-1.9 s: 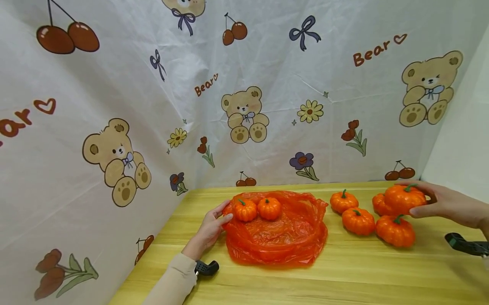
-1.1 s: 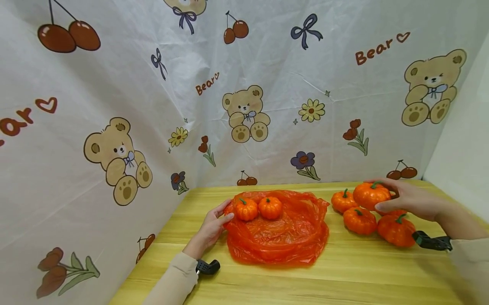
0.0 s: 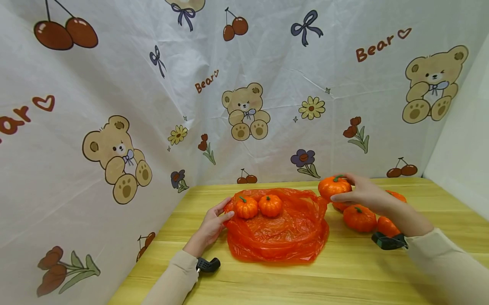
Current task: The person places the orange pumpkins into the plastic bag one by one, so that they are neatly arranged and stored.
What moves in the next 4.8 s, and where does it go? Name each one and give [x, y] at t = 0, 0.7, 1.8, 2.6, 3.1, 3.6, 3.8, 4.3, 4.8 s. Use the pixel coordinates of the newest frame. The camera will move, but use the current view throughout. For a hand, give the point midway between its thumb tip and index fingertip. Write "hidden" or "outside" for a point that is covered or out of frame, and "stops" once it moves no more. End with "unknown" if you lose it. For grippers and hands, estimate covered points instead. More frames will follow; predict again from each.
small orange pumpkin: [334, 188] [310, 190] [291, 204] [292, 206] stops
right hand: [336, 189] [312, 191] [294, 207] [297, 208] [299, 208] [301, 205] stops

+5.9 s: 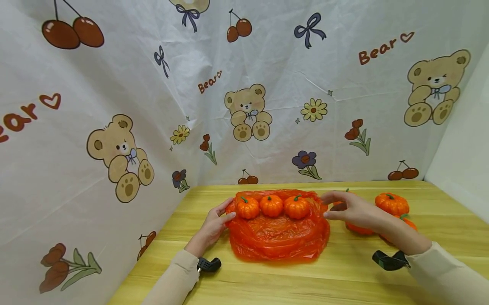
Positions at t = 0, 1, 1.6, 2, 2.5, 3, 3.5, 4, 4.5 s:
small orange pumpkin: [406, 225] [406, 225] [406, 225] [406, 225] [406, 225] [406, 225] [398, 232] stops
right hand: [325, 208] [360, 208] [381, 212] [392, 210] [398, 216] [399, 225] [401, 228] stops

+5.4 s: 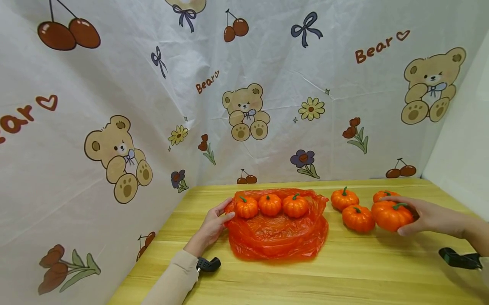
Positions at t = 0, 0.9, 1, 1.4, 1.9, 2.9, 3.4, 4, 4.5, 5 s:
small orange pumpkin: [392, 215] [363, 208] [359, 205] [346, 202] [335, 201] [308, 196] [294, 199] [277, 205] [269, 208] [258, 213]
right hand: [396, 213] [366, 205] [361, 204] [349, 201] [337, 201] [309, 196] [296, 200] [282, 207] [270, 210] [259, 215]

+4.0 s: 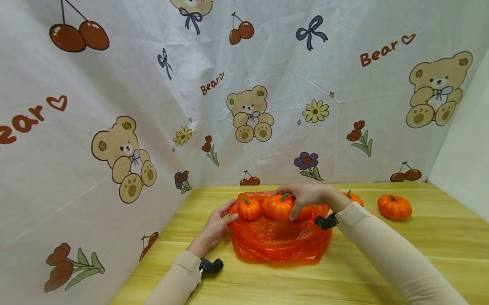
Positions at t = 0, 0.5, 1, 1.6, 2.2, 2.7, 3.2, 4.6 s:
small orange pumpkin: [280, 207] [272, 210] [261, 215] [255, 221] stops
right hand: [285, 209] [273, 212] [263, 217] [257, 223] [263, 222] [266, 221] [274, 220] [308, 212]

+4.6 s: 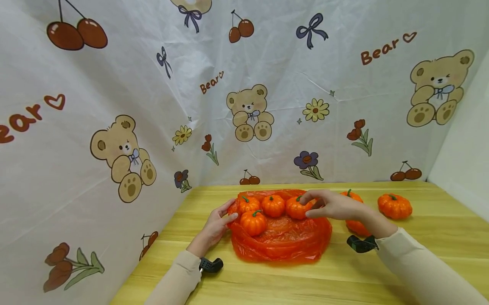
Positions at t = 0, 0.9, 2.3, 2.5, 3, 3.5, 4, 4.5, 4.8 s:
small orange pumpkin: [358, 226] [358, 226] [358, 226] [358, 226] [362, 226] [361, 225] [358, 219] [347, 210] [344, 207]
right hand: [308, 212] [338, 205] [362, 218] [363, 221] [362, 225] [361, 223] [358, 217] [347, 209] [342, 205]

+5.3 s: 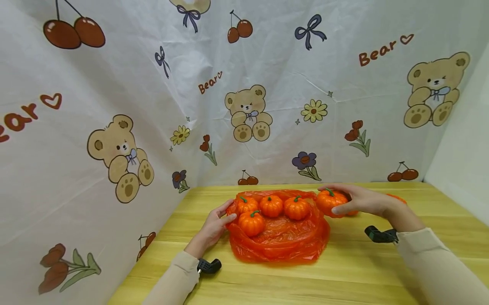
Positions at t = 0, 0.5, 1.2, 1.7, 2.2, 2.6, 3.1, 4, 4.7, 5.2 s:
small orange pumpkin: [332, 202] [318, 200] [303, 202] [296, 205] [288, 208] [280, 214] [275, 219] [273, 224] stops
right hand: [329, 201] [317, 199] [305, 202] [299, 204] [291, 207] [284, 214] [278, 218] [279, 221] [289, 215] [308, 205]

